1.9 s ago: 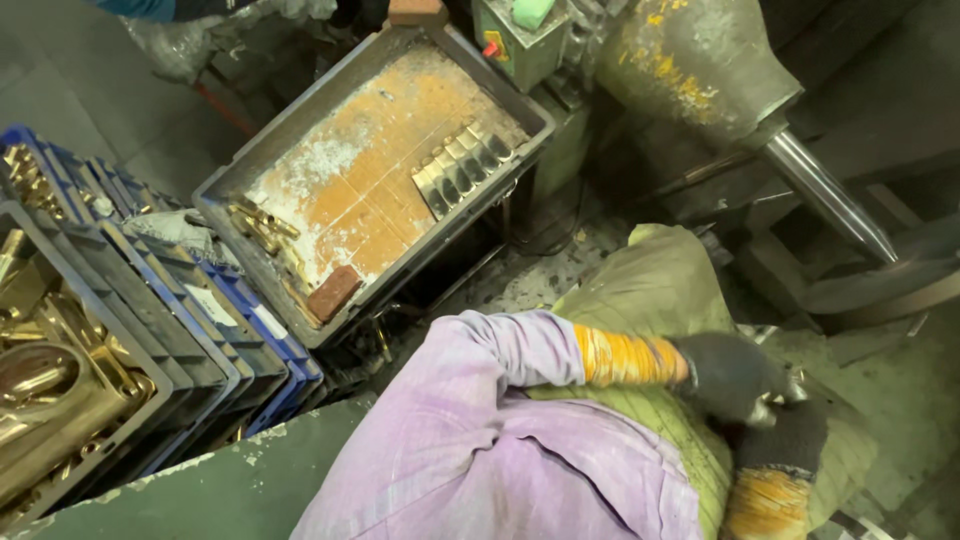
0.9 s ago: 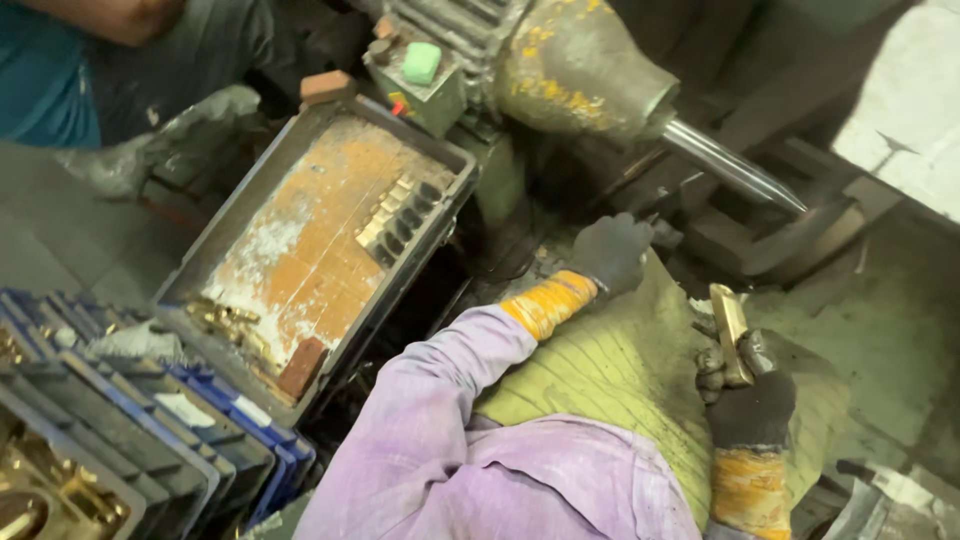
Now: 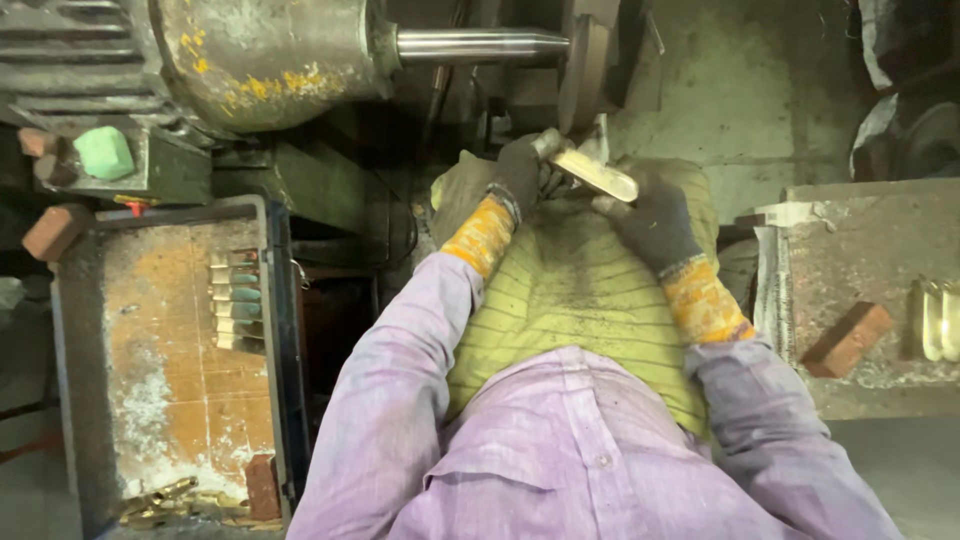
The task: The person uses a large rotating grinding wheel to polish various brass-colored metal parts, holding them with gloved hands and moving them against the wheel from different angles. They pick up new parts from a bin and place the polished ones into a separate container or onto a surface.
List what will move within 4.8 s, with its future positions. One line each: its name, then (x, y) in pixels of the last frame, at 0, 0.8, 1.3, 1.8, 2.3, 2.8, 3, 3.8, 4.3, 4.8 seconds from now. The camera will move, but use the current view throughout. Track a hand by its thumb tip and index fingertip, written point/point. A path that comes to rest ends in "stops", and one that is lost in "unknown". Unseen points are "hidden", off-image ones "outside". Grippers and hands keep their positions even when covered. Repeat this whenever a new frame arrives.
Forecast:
brass lever handle: (594, 174) (577, 155) (577, 152) (579, 153) (573, 155) (589, 151) (589, 155) (575, 151) (587, 151) (587, 151)
left hand: (550, 131)/(564, 145) (535, 127)/(544, 143) (539, 125)/(542, 152) (542, 129)/(554, 143) (551, 150)/(545, 146) (550, 126)/(556, 140) (552, 129)/(552, 135) (537, 115)/(552, 140) (562, 133)/(554, 134) (562, 144)/(553, 130)
right hand: (597, 201)/(610, 176) (573, 170)/(601, 153) (575, 170)/(601, 151) (573, 169)/(602, 148) (565, 166)/(597, 158) (582, 163)/(600, 155) (583, 167)/(603, 157) (569, 161)/(591, 153) (583, 158)/(606, 149) (581, 159)/(605, 148)

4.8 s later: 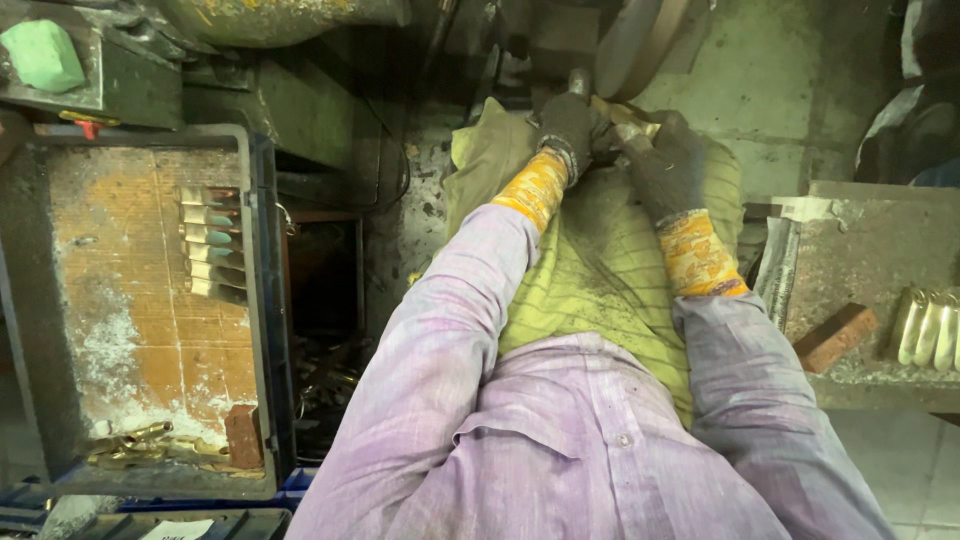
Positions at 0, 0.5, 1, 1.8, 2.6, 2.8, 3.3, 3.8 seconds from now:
brass lever handle: (622, 117) (618, 118) (612, 116) (623, 197) (629, 198) (647, 186) (647, 155) (634, 125)
left hand: (592, 102)/(582, 84) (586, 79)/(592, 94) (567, 76)/(587, 99) (614, 109)/(641, 107) (619, 110)/(646, 115) (619, 118)/(650, 123) (607, 105)/(620, 122) (599, 81)/(585, 116)
right hand: (622, 130)/(650, 120) (618, 120)/(643, 112) (606, 115)/(637, 125) (583, 257)/(628, 225) (593, 256)/(634, 229) (630, 233)/(660, 193) (685, 174)/(674, 158) (673, 131)/(663, 127)

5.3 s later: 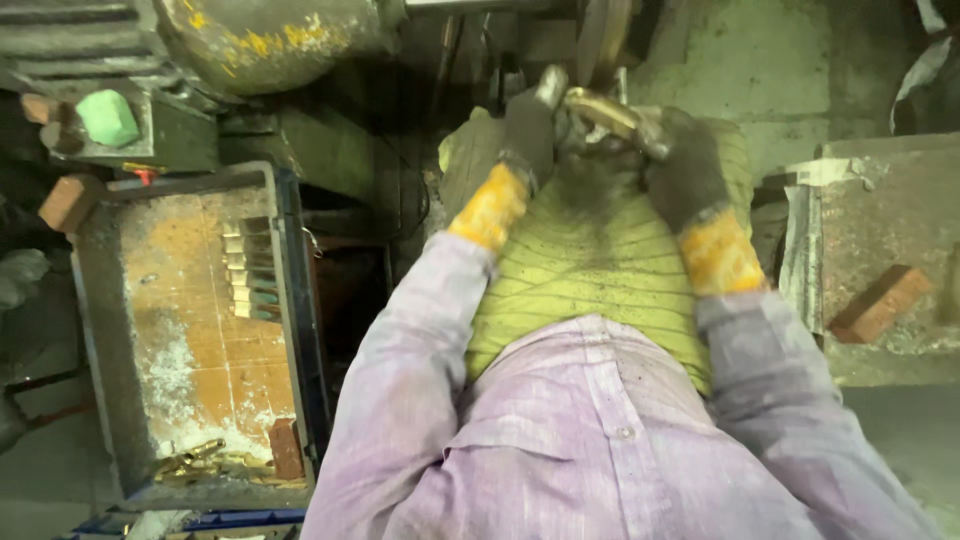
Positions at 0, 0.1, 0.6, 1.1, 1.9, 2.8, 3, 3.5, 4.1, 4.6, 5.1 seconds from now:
brass lever handle: (606, 114) (613, 140) (627, 180) (631, 182) (598, 121) (583, 121) (589, 116) (595, 113) stops
left hand: (551, 71)/(567, 112) (548, 99)/(575, 126) (561, 156)/(583, 143) (587, 151)/(598, 140) (564, 86)/(566, 112) (554, 93)/(563, 98) (567, 95)/(570, 93) (579, 106)/(570, 99) (572, 101)/(572, 96) (580, 101)/(570, 100) (587, 105)/(557, 64)
right hand: (642, 133)/(626, 125) (643, 160)/(632, 140) (665, 199)/(645, 163) (654, 214)/(638, 166) (577, 137)/(601, 139) (563, 130)/(587, 144) (566, 126)/(588, 124) (576, 133)/(597, 138) (570, 124)/(600, 116) (565, 123)/(583, 114) (574, 135)/(588, 147)

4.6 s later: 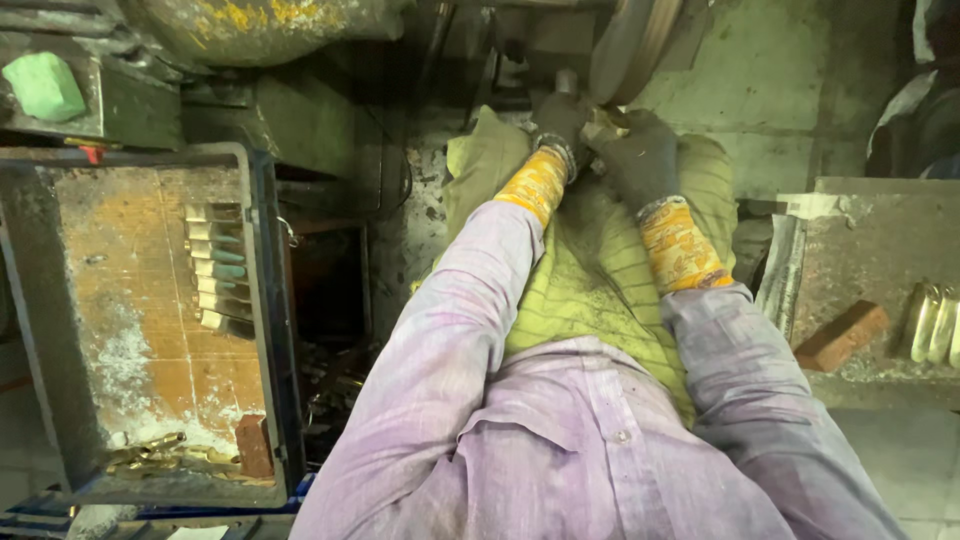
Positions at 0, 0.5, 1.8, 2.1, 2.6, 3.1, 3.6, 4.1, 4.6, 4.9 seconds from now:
brass lever handle: (612, 120) (616, 116) (619, 121) (620, 120) (622, 119) (620, 120) (614, 114) (622, 182) (650, 234) (657, 236)
left hand: (591, 98)/(580, 95) (599, 103)/(573, 57) (611, 97)/(595, 96) (610, 98)/(596, 100) (592, 75)/(591, 101) (577, 64)/(598, 106) (575, 66)/(581, 101) (551, 126)/(583, 136) (627, 147)/(648, 156) (635, 148)/(653, 158)
right hand: (589, 126)/(606, 118) (597, 139)/(607, 152) (599, 124)/(626, 109) (601, 117)/(618, 107) (600, 111)/(606, 109) (599, 109)/(610, 113) (596, 108)/(605, 120) (608, 237)/(625, 206) (599, 300)/(638, 262) (600, 303)/(647, 261)

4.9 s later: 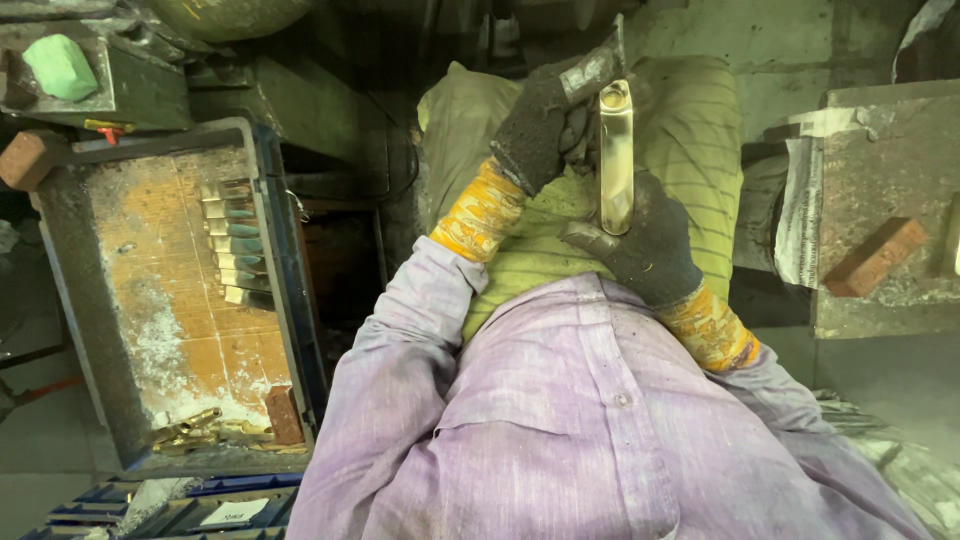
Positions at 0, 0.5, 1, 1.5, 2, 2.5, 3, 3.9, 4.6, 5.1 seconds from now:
brass lever handle: (617, 156) (615, 159) (615, 160) (613, 158) (615, 144) (600, 65) (590, 47) (590, 45) (599, 47) (599, 56)
left hand: (580, 62)/(604, 74) (587, 63)/(609, 78) (589, 65)/(608, 83) (585, 70)/(603, 91) (577, 93)/(580, 103) (562, 8)/(559, 47) (562, 27)/(565, 28) (572, 35)/(572, 40) (572, 9)/(574, 30) (588, 32)/(578, 41)
right hand: (567, 234)/(612, 186) (566, 238)/(615, 192) (566, 234)/(617, 191) (567, 232)/(622, 191) (587, 201)/(633, 166) (575, 96)/(597, 88) (561, 52)/(585, 47) (557, 45)/(591, 42) (570, 44)/(590, 60) (568, 49)/(597, 42)

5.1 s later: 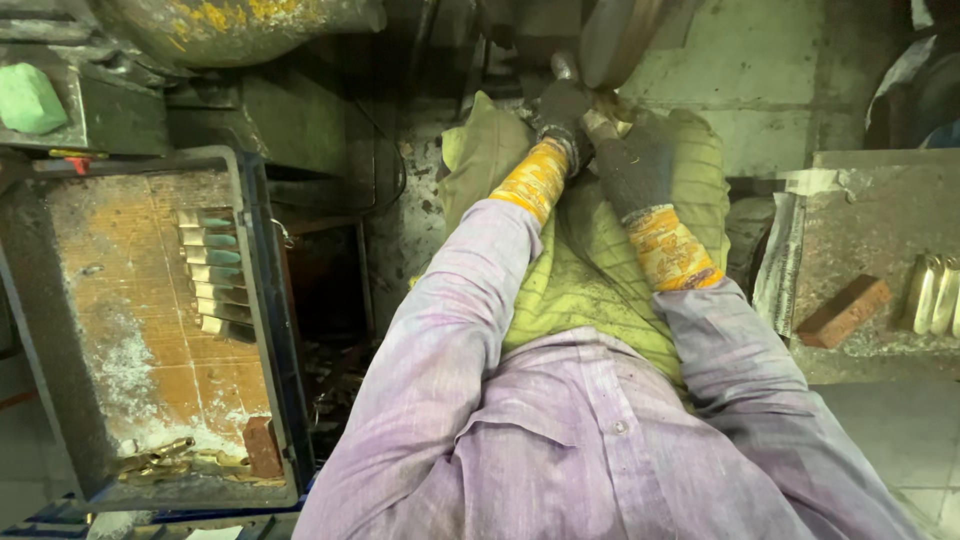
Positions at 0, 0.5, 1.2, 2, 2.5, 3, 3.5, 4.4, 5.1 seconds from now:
brass lever handle: (612, 112) (612, 115) (612, 116) (609, 114) (603, 113) (593, 89) (635, 199) (672, 223) (873, 271)
left hand: (599, 82)/(589, 88) (618, 104)/(569, 69) (617, 112)/(575, 73) (610, 112)/(583, 92) (595, 106)/(577, 95) (541, 50)/(557, 68) (555, 158)/(583, 170) (623, 181)/(630, 168) (563, 133)/(563, 153)
right hand: (589, 116)/(616, 108) (591, 113)/(619, 108) (589, 107)/(611, 103) (589, 102)/(610, 110) (586, 101)/(603, 122) (580, 115)/(594, 119) (635, 233)/(647, 175) (651, 255)/(695, 242) (844, 263)/(850, 286)

